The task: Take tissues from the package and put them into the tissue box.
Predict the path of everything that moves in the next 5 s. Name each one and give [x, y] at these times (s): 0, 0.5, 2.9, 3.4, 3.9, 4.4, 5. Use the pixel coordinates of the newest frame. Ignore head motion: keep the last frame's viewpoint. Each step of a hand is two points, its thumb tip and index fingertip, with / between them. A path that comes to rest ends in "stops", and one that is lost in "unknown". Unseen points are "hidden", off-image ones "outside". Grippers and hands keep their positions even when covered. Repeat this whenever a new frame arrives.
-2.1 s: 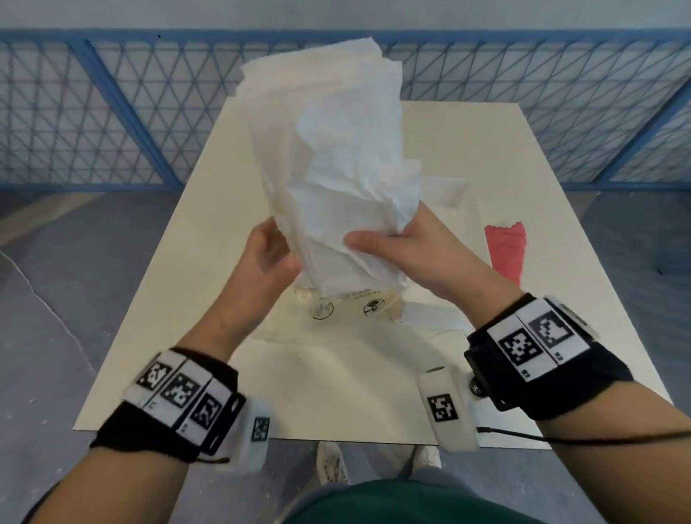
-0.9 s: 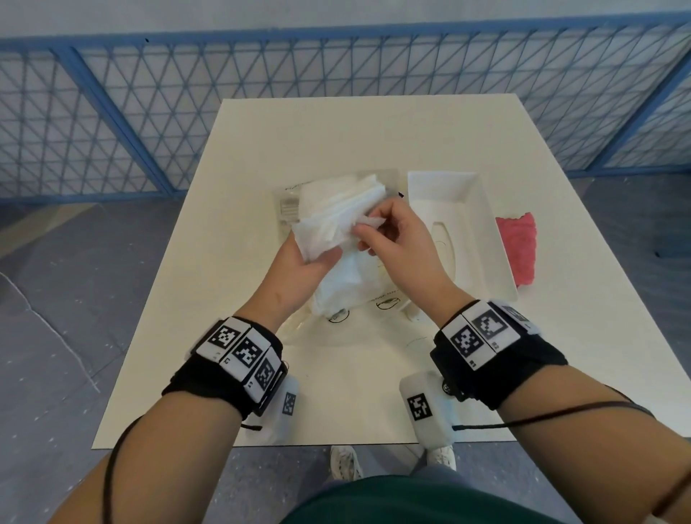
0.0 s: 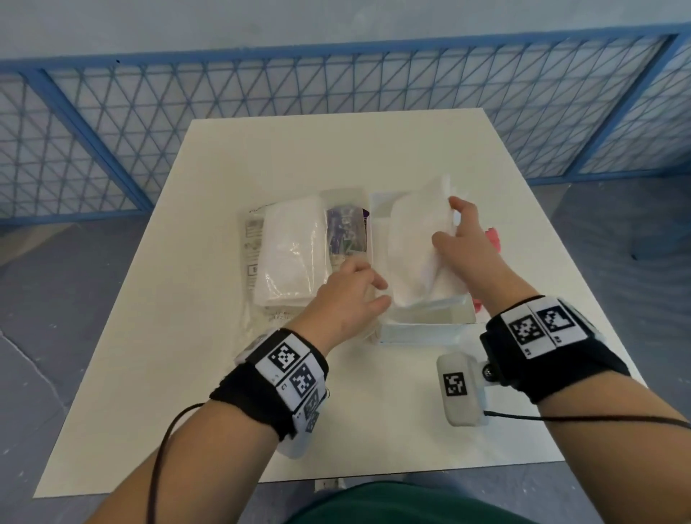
stack of white tissues: [418, 245] [404, 261] [398, 267] stops
stack of white tissues: [292, 251] [292, 251] [272, 245] [281, 245] [282, 248] [288, 262] [298, 276]
clear plastic tissue bag: [306, 270] [306, 270] [277, 264] [289, 256] [283, 260] [284, 265] [263, 272]
left hand: [390, 296]/[387, 285] [402, 315]/[391, 272] [261, 301]/[244, 255] [259, 294]/[239, 268] [273, 275]/[261, 283] [266, 304]/[255, 287] [279, 311]/[279, 295]
right hand: [444, 235]/[453, 199] [425, 275]/[412, 249] unknown

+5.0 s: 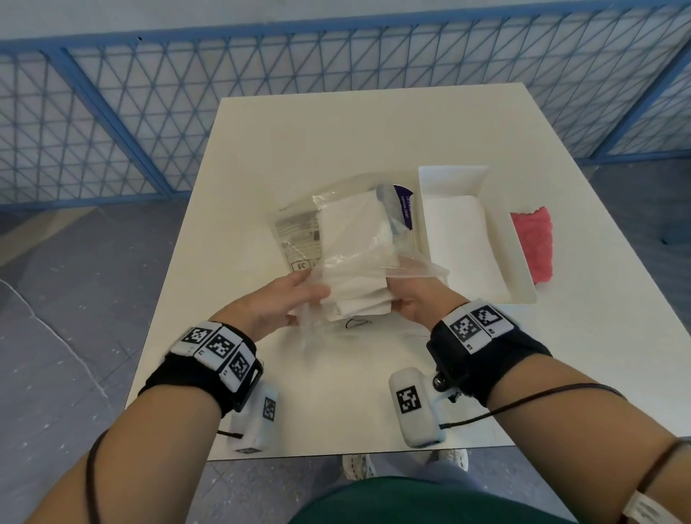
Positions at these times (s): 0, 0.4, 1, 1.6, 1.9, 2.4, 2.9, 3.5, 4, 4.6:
stack of white tissues: [355, 254] [348, 280] [352, 296] [424, 137] [394, 166] [364, 191] [349, 222] [306, 196] [298, 212] [299, 219]
single white tissue: hidden hidden hidden [366, 317] [366, 317] [366, 317] [366, 317] [366, 317] [366, 317] [353, 257]
clear plastic tissue bag: [343, 246] [320, 242] [284, 222] [314, 248] [337, 300] [337, 300] [337, 300] [349, 279] [351, 251] [347, 249]
left hand: [341, 288]/[330, 274] [296, 269]/[278, 252] [291, 283]/[251, 251] [293, 303]/[280, 254] [316, 226]/[303, 228] [347, 242]/[323, 185] [356, 260]/[348, 221] [320, 219]/[283, 182] [303, 227]/[268, 196] [303, 231]/[269, 201]
right hand: [375, 278]/[364, 275] [372, 305]/[365, 295] [382, 317]/[372, 302] [426, 210]/[412, 172] [393, 233]/[384, 199] [366, 260]/[362, 208] [359, 261]/[371, 201] [368, 365]/[345, 348] [386, 302]/[349, 261] [377, 279]/[369, 267]

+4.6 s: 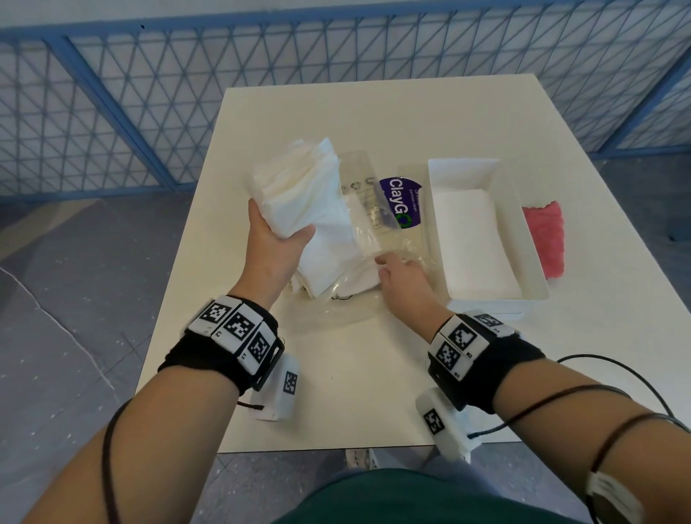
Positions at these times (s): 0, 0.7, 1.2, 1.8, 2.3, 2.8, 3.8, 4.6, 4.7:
stack of white tissues: [309, 212] [282, 191] [309, 242] [448, 212] [568, 204] [539, 211] [503, 233] stops
single white tissue: [363, 251] [359, 255] [304, 139] [410, 209] hidden hidden hidden hidden hidden
clear plastic tissue bag: [356, 243] [353, 230] [353, 230] [353, 230] [353, 230] [353, 230] [347, 198] [395, 177] [392, 177]
left hand: [312, 224]/[277, 194] [295, 203]/[254, 183] [287, 184]/[271, 189] [358, 166]/[384, 176] [480, 218]/[443, 193] [481, 251]/[445, 227] [364, 220]/[353, 201] [348, 218]/[350, 222] [345, 222]/[349, 223]
right hand: [386, 273]/[378, 261] [376, 230]/[382, 219] [391, 159]/[403, 140] [461, 184]/[464, 163] [514, 197]/[522, 175] [492, 236]/[489, 204] [423, 199]/[409, 197] [355, 218]/[357, 212] [357, 213]/[365, 215]

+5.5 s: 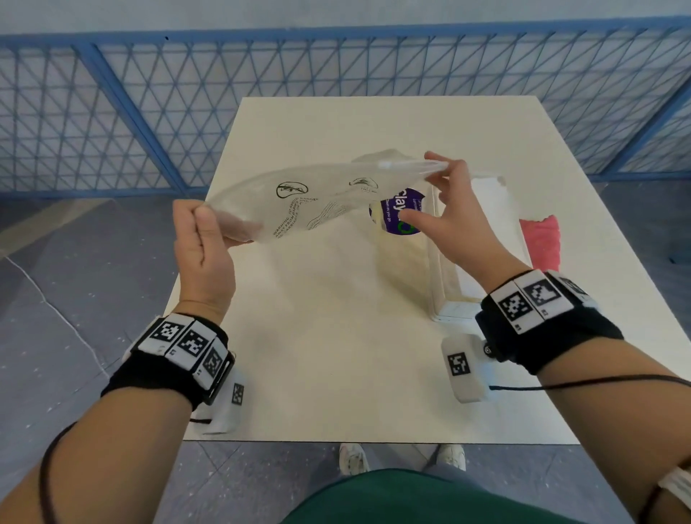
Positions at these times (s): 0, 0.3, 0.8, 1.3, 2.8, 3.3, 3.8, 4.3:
stack of white tissues: [494, 221] [494, 221] [494, 221] [494, 221] [494, 221] [494, 221] [379, 266] [373, 307]
clear plastic tissue bag: [324, 197] [320, 204] [337, 261] [339, 284] [302, 193] [328, 172] [323, 178] [323, 178]
white plastic tissue box: [477, 251] [477, 251] [477, 251] [477, 251] [481, 247] [484, 245] [363, 274] [369, 312]
flat white box lid: hidden hidden hidden hidden hidden hidden [462, 230] [459, 246]
left hand: [199, 206]/[220, 212] [214, 195]/[205, 186] [286, 244]/[266, 244] [347, 291]/[337, 256] [288, 223]/[277, 218] [317, 212]/[301, 202] [304, 213]/[306, 207] [266, 304]/[277, 268]
right hand: [403, 213]/[422, 170] [382, 193]/[377, 190] [400, 249]/[410, 220] [352, 291]/[357, 255] [532, 263]/[527, 258] [536, 264]/[530, 273] [430, 252]/[415, 255] [492, 269]/[498, 266]

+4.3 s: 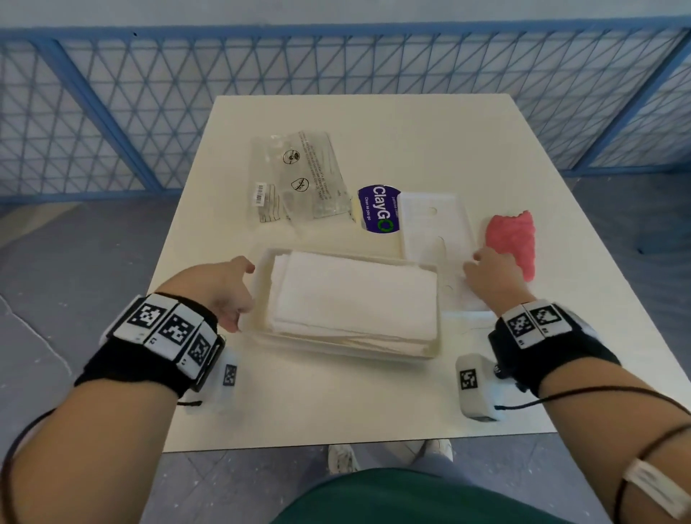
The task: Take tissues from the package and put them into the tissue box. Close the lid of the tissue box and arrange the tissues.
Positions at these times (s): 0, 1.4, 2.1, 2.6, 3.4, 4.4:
white plastic tissue box: [349, 306] [349, 306] [337, 304] [343, 304] [343, 304] [352, 290]
flat white box lid: [437, 243] [347, 258] [338, 295] [343, 297] [343, 297] [352, 281]
left hand: [244, 308]/[256, 270] [227, 228]/[254, 251] [236, 283]/[239, 288] [281, 284]/[269, 252] [279, 267]/[279, 246] [291, 333]/[276, 232]
right hand: [470, 265]/[476, 261] [421, 295]/[380, 277] [421, 275]/[420, 248] [415, 279]/[408, 251] [408, 266]/[404, 245] [436, 335]/[412, 238]

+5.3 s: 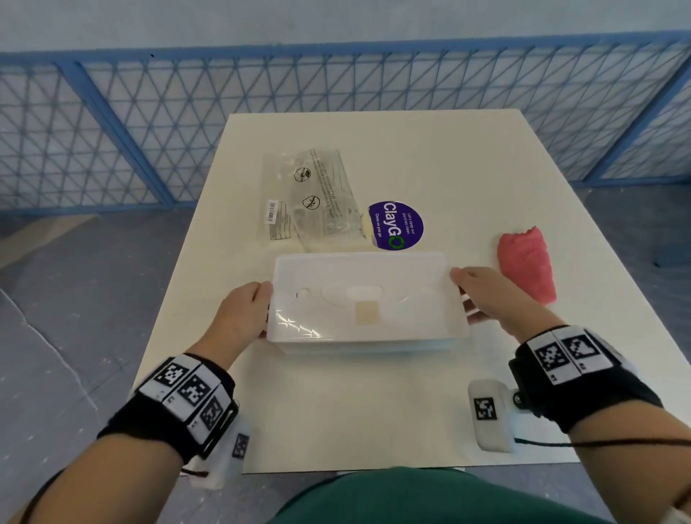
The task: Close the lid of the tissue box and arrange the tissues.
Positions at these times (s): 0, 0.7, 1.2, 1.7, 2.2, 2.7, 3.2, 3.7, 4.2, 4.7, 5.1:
white plastic tissue box: [367, 306] [367, 304] [367, 304] [367, 304] [369, 293] [383, 271] [383, 286] [383, 290] stops
flat white box lid: [366, 297] [367, 296] [366, 296] [366, 294] [369, 288] [383, 301] hidden hidden hidden hidden hidden
left hand: [267, 281]/[271, 295] [272, 278]/[270, 258] [357, 340]/[348, 249] [365, 339]/[352, 246] [285, 275]/[286, 282] [274, 246]/[294, 280] [307, 266]/[323, 306] [307, 275]/[302, 314] [366, 274]/[359, 273] [362, 274]/[359, 276] [352, 265]/[349, 265]
right hand: [453, 270]/[443, 288] [450, 267]/[447, 251] [384, 339]/[375, 249] [381, 331]/[380, 246] [444, 242]/[435, 284] [463, 250]/[460, 254] [449, 265]/[442, 282] [447, 277]/[451, 301] [389, 277]/[389, 267] [384, 274]/[377, 269] [377, 272]/[371, 262]

